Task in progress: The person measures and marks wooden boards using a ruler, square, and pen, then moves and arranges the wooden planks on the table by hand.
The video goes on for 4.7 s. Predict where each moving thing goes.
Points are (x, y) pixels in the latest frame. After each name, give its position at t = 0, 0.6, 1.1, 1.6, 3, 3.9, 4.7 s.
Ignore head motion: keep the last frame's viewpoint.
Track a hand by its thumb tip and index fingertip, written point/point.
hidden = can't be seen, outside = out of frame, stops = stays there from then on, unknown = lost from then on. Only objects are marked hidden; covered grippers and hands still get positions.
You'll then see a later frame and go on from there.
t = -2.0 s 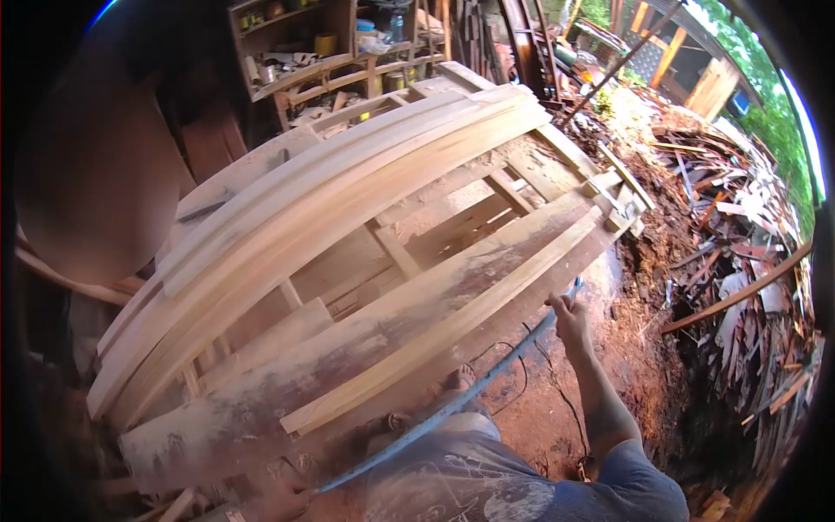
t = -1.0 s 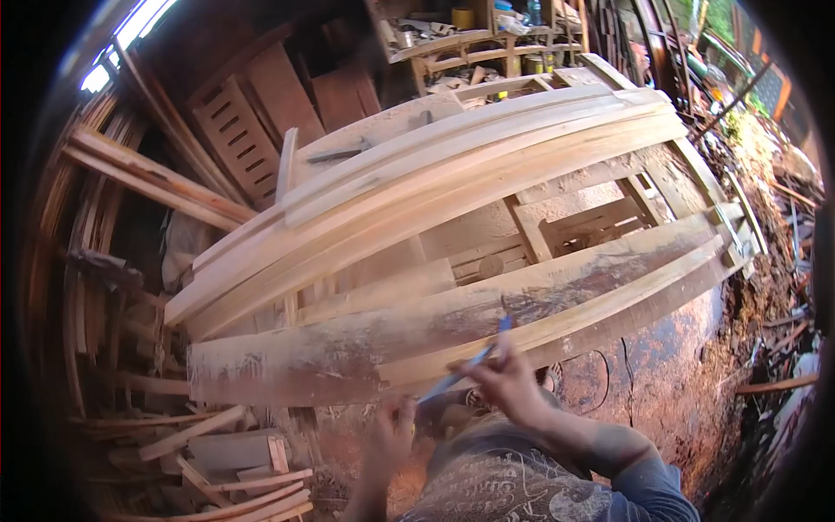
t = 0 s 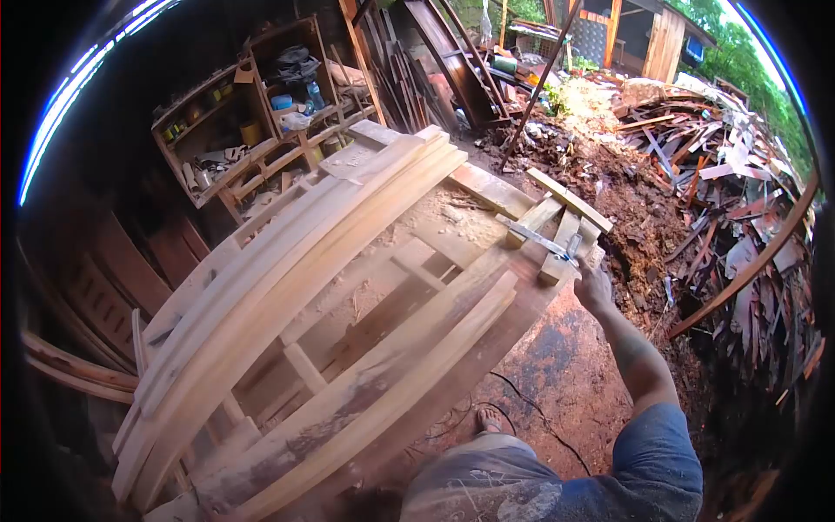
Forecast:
blue and white pen: (583, 258) (606, 227) (518, 295) (513, 290) (533, 288) stops
metal try square with black handle: (545, 243) (571, 207) (501, 276) (502, 264) stops
pair of light wooden boards: (398, 398) (398, 398) (366, 421) (369, 413) (407, 390) stops
left hand: (215, 496)/(209, 498) (396, 383)/(390, 377) (509, 324)/(502, 290) (500, 324)/(501, 295) stops
right hand: (578, 280)/(576, 259) (593, 230)/(592, 239) (508, 305)/(502, 322) (507, 297)/(507, 313) (520, 287)/(520, 284) stops

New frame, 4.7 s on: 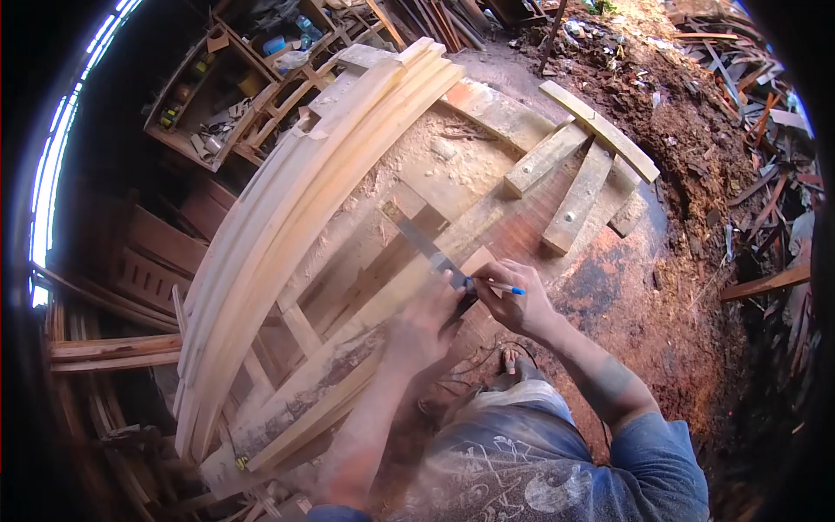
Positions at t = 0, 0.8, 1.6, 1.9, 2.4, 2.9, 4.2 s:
blue and white pen: (501, 286) (483, 326) (540, 266) (540, 250) (493, 240) (491, 244) (531, 311)
metal try square with black handle: (437, 258) (432, 278) (460, 245) (460, 244) (460, 240) (460, 240) (458, 256)
left hand: (454, 321)/(460, 289) (446, 317)/(432, 310) (458, 303)/(460, 281) (452, 301)/(458, 276) (448, 302)/(458, 278) (448, 302)/(458, 279) (455, 300)/(458, 279)
right hand: (479, 283)/(482, 281) (472, 338)/(463, 355) (525, 265)/(516, 283) (528, 236)/(511, 255) (471, 263)/(473, 260) (470, 266)/(475, 263) (510, 302)/(504, 290)

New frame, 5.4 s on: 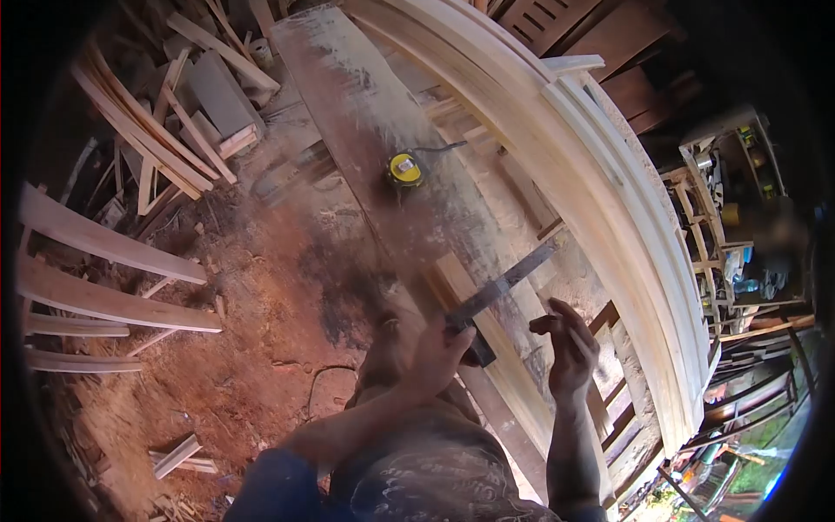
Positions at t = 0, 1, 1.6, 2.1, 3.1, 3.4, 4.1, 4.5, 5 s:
blue and white pen: hidden (526, 273) (526, 274) (526, 271) (505, 267) (506, 268) (540, 295) (525, 269) (531, 260)
metal try square with black handle: (493, 291) (480, 300) (478, 301) (476, 300) (465, 309) (465, 309) (491, 276) (477, 270) (476, 264)
left hand: (472, 330)/(466, 321) (470, 323)/(469, 316) (471, 327)/(472, 325) (469, 323)/(473, 315) (471, 321)/(472, 310) (473, 320)/(472, 306) (461, 350)/(463, 334) (459, 323)/(460, 329) (464, 320)/(470, 321)
right hand: (552, 323)/(552, 301) (493, 271)/(491, 269) (492, 275)/(492, 273) (483, 282)/(488, 277) (469, 281)/(476, 280) (473, 286)/(474, 283) (499, 270)/(517, 265) (485, 250)/(503, 243) (503, 260)/(495, 259)

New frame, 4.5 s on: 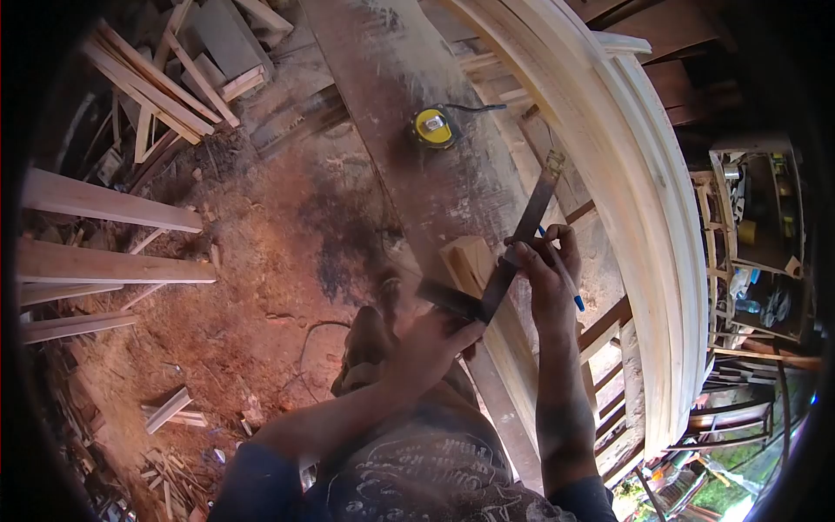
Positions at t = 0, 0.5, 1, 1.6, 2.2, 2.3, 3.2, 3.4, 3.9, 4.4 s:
blue and white pen: (564, 271) (574, 264) (553, 268) (545, 262) (529, 258) (526, 256) (525, 248) (529, 248) (536, 252) (527, 243)
metal try square with black handle: (509, 264) (507, 253) (508, 250) (509, 247) stops
left hand: (481, 323)/(480, 327) (487, 319)/(492, 318) stops
right hand: (522, 243)/(542, 236) (543, 259)/(533, 255) (512, 271)/(510, 267) (508, 273)/(504, 269) (499, 276)/(499, 274) (499, 275)/(498, 272) (499, 268)/(495, 271) (502, 266)/(495, 266) (504, 270)/(498, 270) (492, 273)/(495, 274)

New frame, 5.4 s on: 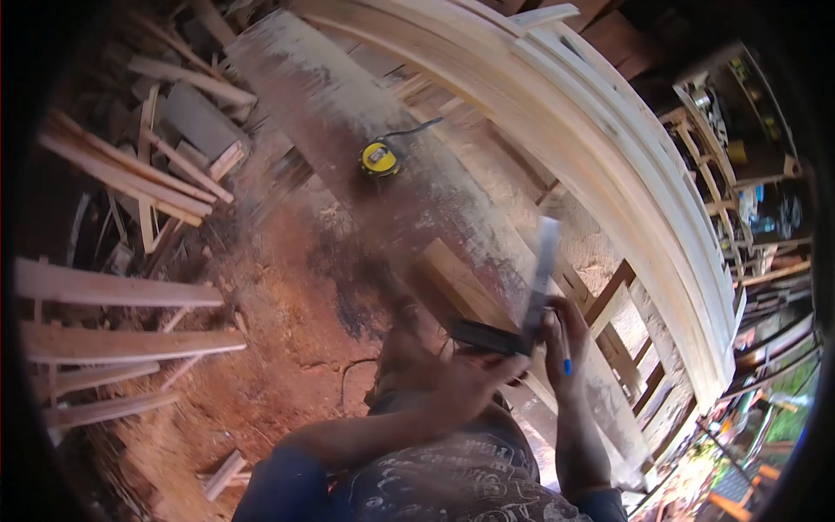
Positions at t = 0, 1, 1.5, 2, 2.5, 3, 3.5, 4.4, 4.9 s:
blue and white pen: (564, 347) outside outside (583, 494) (584, 509) (588, 514) (597, 492) stops
metal try square with black handle: (532, 311) (631, 501) (605, 485) (600, 485) (599, 495) (604, 503) (614, 483) stops
pair of light wooden boards: (532, 376) (560, 408) (597, 458) (597, 458) (595, 456) (598, 465) (601, 456) (599, 451) (601, 449)
left hand: (523, 365)/(524, 363) (539, 417)/(587, 402) (575, 501)/(587, 495) (571, 505)/(579, 497) (605, 489)/(613, 485) (581, 506)/(607, 496) (579, 496)/(602, 497) (583, 492)/(602, 492) (584, 490)/(601, 492)
right hand: (547, 310)/(543, 310) (620, 509)/(622, 499) (586, 515)/(581, 505) (582, 497)/(572, 491) (584, 505)/(575, 504) (588, 512)/(588, 505) (597, 495)/(596, 485) (595, 500)/(591, 492) (596, 501)/(595, 492)

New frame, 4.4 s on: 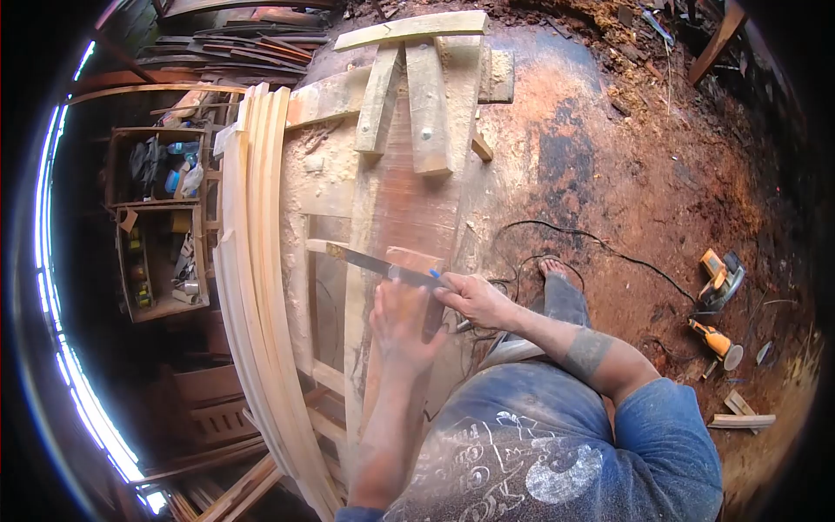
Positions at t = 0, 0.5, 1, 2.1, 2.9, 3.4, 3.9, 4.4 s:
blue and white pen: (442, 281) (445, 279) (444, 280) (451, 270) (404, 267) (402, 271) (385, 266) (439, 283)
metal try square with black handle: (402, 274) (399, 273) (399, 274) (398, 272) (374, 265) (373, 263) (377, 265) (395, 272)
right hand: (438, 293)/(442, 293) (439, 292)/(435, 290) (439, 292)/(433, 288) (445, 278)/(448, 284) (390, 268)/(390, 261) (393, 271)/(393, 268) (404, 275)/(401, 267) (428, 288)/(432, 282)

